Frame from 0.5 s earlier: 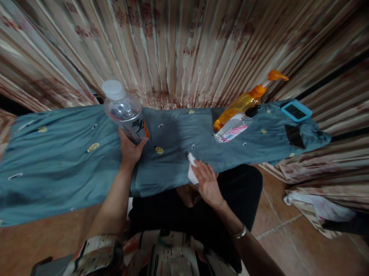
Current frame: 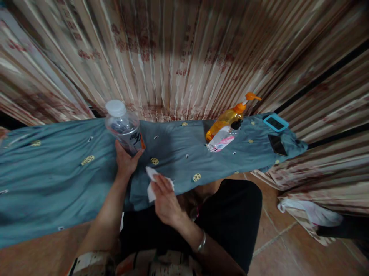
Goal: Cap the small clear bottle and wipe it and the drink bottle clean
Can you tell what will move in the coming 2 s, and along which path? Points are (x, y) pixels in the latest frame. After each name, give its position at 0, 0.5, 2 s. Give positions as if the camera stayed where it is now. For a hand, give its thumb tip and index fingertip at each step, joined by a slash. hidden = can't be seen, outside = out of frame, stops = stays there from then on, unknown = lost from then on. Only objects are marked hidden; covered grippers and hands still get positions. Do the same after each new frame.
clear drink bottle with white cap: hidden (129, 134) (117, 133)
white tissue: (153, 184) (176, 161) (181, 156)
right hand: (159, 196)/(151, 183) (181, 162)/(177, 159) (189, 157)/(194, 143)

